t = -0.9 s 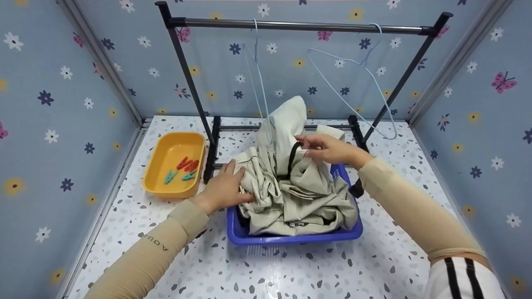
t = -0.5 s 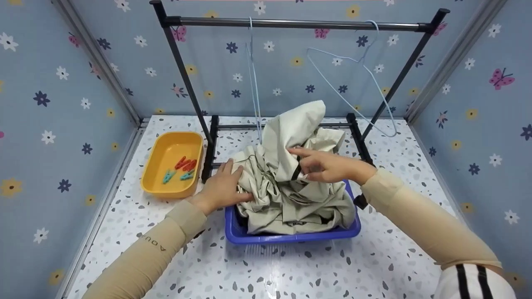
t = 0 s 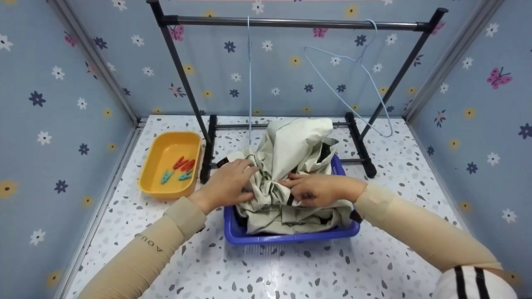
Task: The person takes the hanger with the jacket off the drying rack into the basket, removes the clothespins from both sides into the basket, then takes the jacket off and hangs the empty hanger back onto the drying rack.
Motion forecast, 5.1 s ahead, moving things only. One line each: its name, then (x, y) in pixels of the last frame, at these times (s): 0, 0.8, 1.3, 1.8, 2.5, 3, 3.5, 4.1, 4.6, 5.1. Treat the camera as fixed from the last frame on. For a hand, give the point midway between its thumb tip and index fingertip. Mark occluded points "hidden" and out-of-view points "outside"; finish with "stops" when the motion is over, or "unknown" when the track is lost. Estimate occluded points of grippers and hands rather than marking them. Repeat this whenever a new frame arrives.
beige jacket: (291, 176) (291, 181) (289, 181) (289, 182) (293, 182) (291, 184) (289, 186) (289, 190) (288, 193) (289, 195)
left hand: (252, 176) (280, 182) (275, 193) (274, 188) (283, 170) (271, 193) (270, 199) (262, 197) (263, 198) (267, 199)
right hand: (297, 198) (298, 170) (294, 150) (295, 166) (295, 205) (304, 168) (296, 158) (298, 185) (299, 196) (297, 197)

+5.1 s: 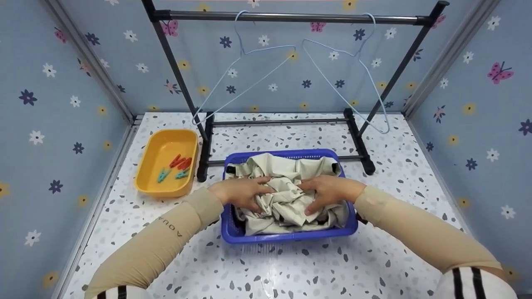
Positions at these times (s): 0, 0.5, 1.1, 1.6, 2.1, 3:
left hand: (264, 198) (265, 197) (264, 192) (259, 182) (261, 198) (257, 194)
right hand: (295, 195) (294, 194) (297, 182) (308, 168) (305, 191) (301, 190)

